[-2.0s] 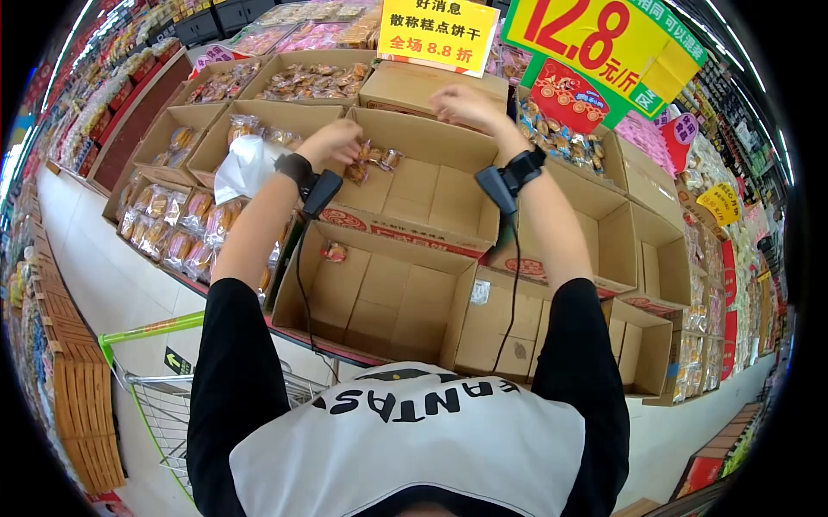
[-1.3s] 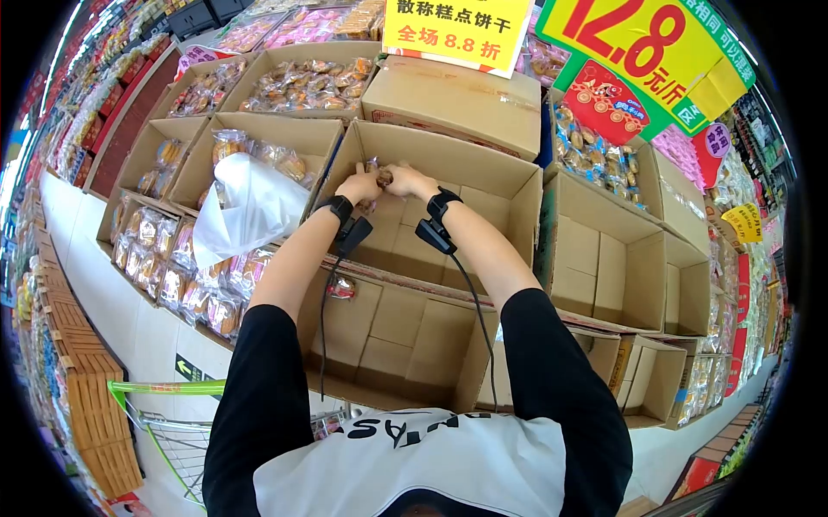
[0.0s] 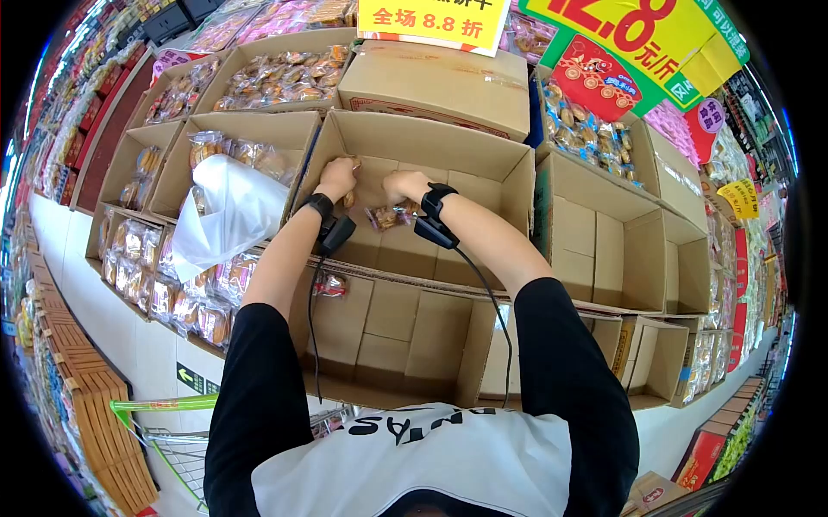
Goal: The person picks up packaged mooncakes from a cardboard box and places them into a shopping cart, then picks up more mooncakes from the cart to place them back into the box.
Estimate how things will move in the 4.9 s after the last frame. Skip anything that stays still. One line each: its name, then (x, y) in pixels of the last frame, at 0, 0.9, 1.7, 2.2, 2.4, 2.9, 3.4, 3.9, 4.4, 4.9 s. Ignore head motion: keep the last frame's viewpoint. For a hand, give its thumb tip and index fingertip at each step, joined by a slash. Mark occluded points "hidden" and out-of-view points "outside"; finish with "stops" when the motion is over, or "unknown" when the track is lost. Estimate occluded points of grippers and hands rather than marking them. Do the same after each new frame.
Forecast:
pink-wrapped mooncake packet: (353, 164) (371, 166) (365, 164) (363, 166) (356, 167) stops
pink-wrapped mooncake packet: (347, 200) (347, 200) (347, 200) (347, 200) (354, 213) (355, 213) (353, 191) (296, 374) outside outside
bunch of pink-wrapped mooncake packets: (389, 215) (395, 212) (395, 212) (395, 212) (394, 212) (383, 214) (381, 178) (416, 218) (442, 427) (407, 489)
left hand: (354, 172)/(358, 164) (372, 187)/(368, 177) (367, 165)/(365, 170) (365, 181)/(363, 167) (366, 209)/(373, 191) (367, 210)/(363, 201) (362, 166)/(366, 159) (287, 258)/(283, 167) (280, 450)/(245, 403) (278, 490)/(238, 472)
right hand: (395, 202)/(397, 192) (378, 171)/(376, 147) (382, 174)/(386, 172) (379, 180)/(383, 173) (390, 216)/(394, 189) (395, 229)/(384, 196) (385, 192)/(382, 166) (430, 236)/(389, 179) (510, 483)/(401, 419) outside/(371, 503)

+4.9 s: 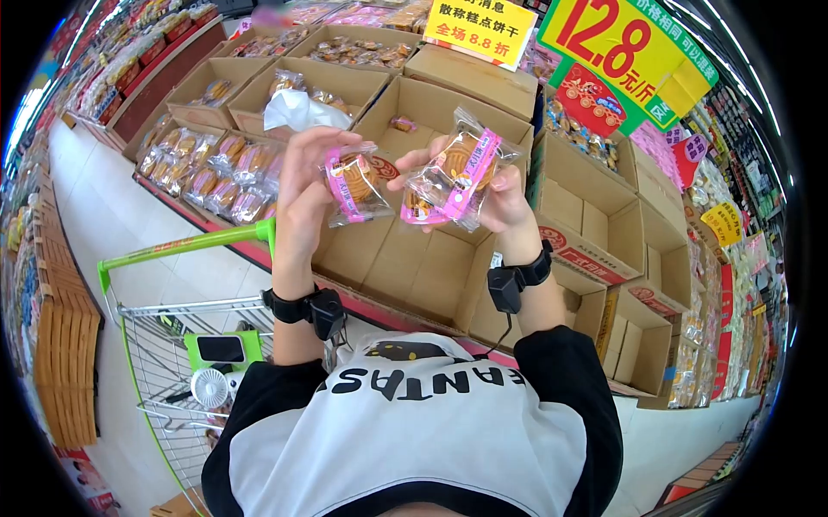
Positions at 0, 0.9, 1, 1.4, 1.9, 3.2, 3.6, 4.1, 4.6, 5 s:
pink-wrapped mooncake packet: (354, 184) (413, 392) (409, 423) (392, 484) (320, 490) (266, 481) hidden hidden hidden hidden
bunch of pink-wrapped mooncake packets: (455, 174) (472, 341) (445, 363) (395, 438) (330, 448) (243, 471) hidden hidden hidden hidden
left hand: (334, 189)/(337, 123) (404, 409)/(412, 368) (401, 442)/(407, 405) (385, 499)/(369, 476) (313, 502)/(303, 479) (242, 483)/(239, 476) (253, 479)/(250, 471) (253, 478)/(251, 471) (258, 490)/(256, 482) (278, 477)/(277, 473)
right hand: (500, 172)/(434, 157) (515, 341)/(439, 340) (476, 368)/(415, 369) (410, 445)/(373, 447) (333, 460)/(307, 449) (228, 478)/(235, 479) (279, 478)/(269, 476) (200, 345)/(189, 337) (238, 346)/(224, 339) (206, 340)/(201, 338)

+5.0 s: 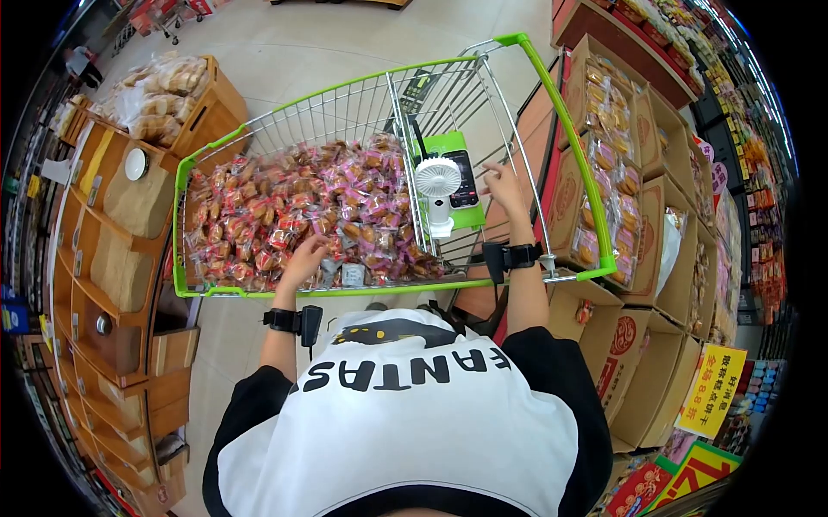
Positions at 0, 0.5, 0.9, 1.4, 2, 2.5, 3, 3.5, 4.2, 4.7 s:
left hand: (326, 243)/(328, 239) (343, 261)/(343, 256) (344, 261)/(344, 254) (341, 258)/(343, 251) (339, 253)/(339, 250) (341, 253)/(337, 246) (337, 252)/(338, 248) (343, 253)/(343, 254) (358, 227)/(358, 216) (345, 221)/(345, 232)
right hand: (486, 176)/(482, 167) (621, 212)/(626, 195) (638, 478)/(643, 513) (649, 477)/(657, 514) (354, 334)/(318, 356) (326, 285)/(307, 282) (350, 253)/(344, 259) (361, 241)/(361, 241) (365, 234)/(371, 236) (366, 237)/(370, 233)

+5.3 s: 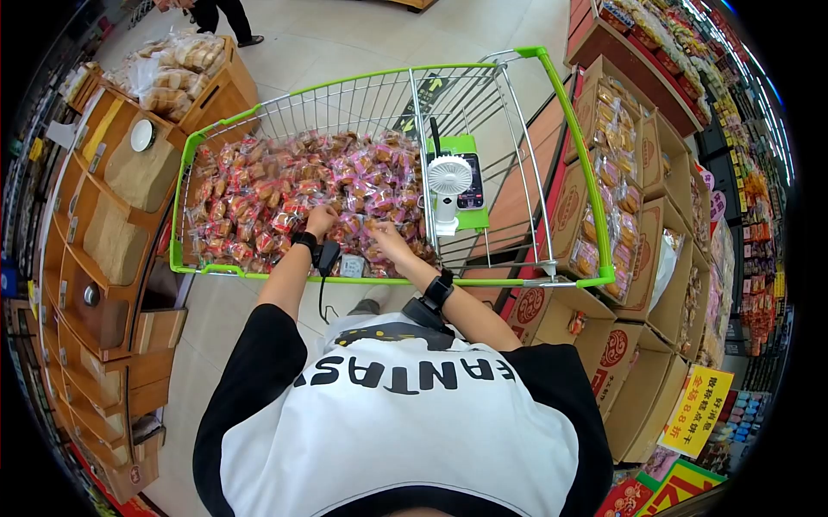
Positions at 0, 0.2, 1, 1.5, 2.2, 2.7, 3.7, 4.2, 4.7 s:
pink-wrapped mooncake packet: (374, 226) (374, 226) (362, 200) (357, 221) (361, 217) (382, 217) (387, 211) (376, 220) (377, 236)
left hand: (337, 217)/(337, 216) (338, 214)/(336, 214) (337, 192)/(338, 195) (341, 210)/(339, 215) (337, 207)/(339, 212) (363, 203)/(363, 210) (389, 220)/(385, 216) (350, 187)/(359, 184) (333, 219)/(346, 214)
right hand: (367, 227)/(374, 223) (365, 230)/(371, 225) (375, 206)/(375, 207) (373, 211)/(373, 215) (380, 204)/(382, 216) (400, 197)/(395, 205) (407, 200)/(398, 203) (387, 201)/(377, 204) (374, 210)/(364, 217)

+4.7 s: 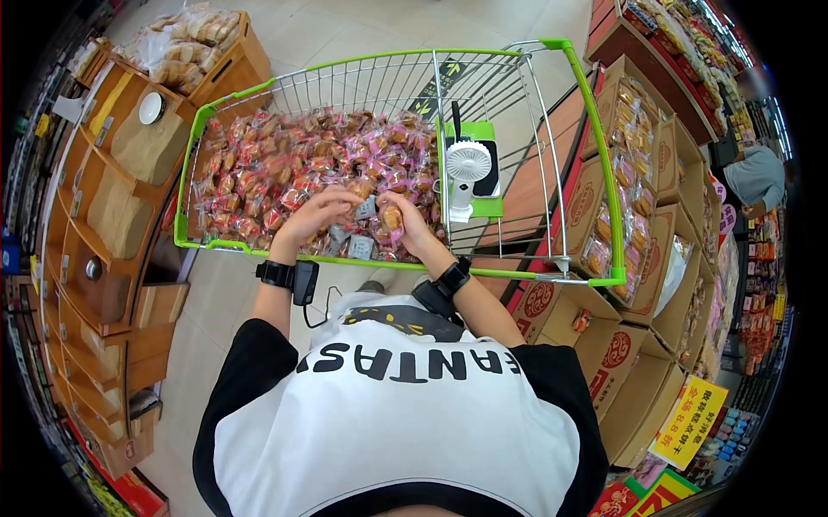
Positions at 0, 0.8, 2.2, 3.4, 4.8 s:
pink-wrapped mooncake packet: (391, 218) (358, 212) (365, 194) (359, 199) (370, 216)
pink-wrapped mooncake packet: (361, 193) (344, 202) (344, 190) (339, 189) (349, 183)
left hand: (347, 198)/(360, 194) (340, 213)/(338, 174) (339, 194)/(341, 191) (326, 184)/(327, 188) (357, 145)/(363, 143)
right hand: (390, 192)/(379, 198) (371, 204)/(368, 207) (374, 206)/(379, 195) (370, 212)/(369, 204) (378, 200)/(374, 197)

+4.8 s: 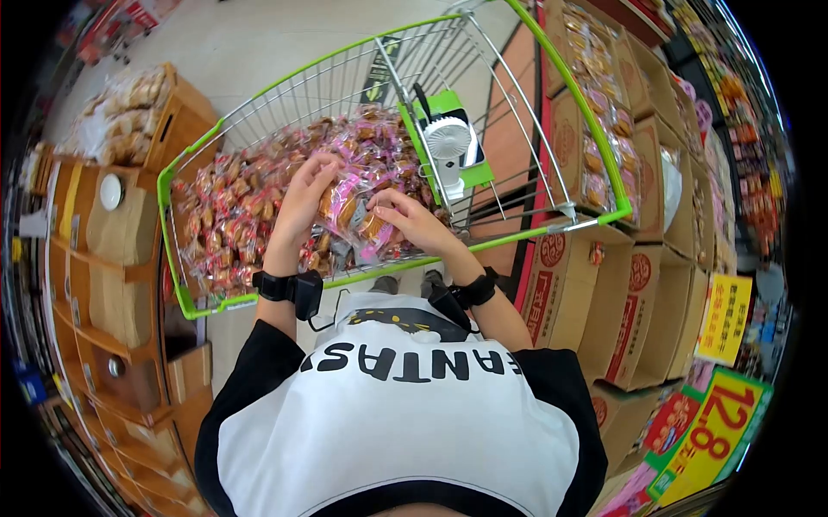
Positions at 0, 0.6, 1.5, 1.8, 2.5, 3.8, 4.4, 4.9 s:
pink-wrapped mooncake packet: (373, 229) (419, 229) (618, 356) (633, 375) (663, 366) (659, 323) (642, 314) (633, 312)
pink-wrapped mooncake packet: (340, 204) (415, 201) (608, 343) (627, 358) (666, 342) (655, 297) (641, 291) (649, 294)
left hand: (335, 163)/(340, 159) (438, 206)/(440, 186) (601, 348)/(614, 330) (623, 363)/(634, 347) (670, 337)/(670, 333) (662, 296)/(659, 296) (647, 285)/(647, 286) (652, 281)/(648, 281)
right hand: (375, 211)/(370, 208) (432, 219)/(422, 203) (616, 359)/(629, 342) (628, 375)/(646, 365) (666, 372)/(671, 367) (665, 328)/(665, 325) (648, 320)/(649, 318) (638, 315)/(632, 323)

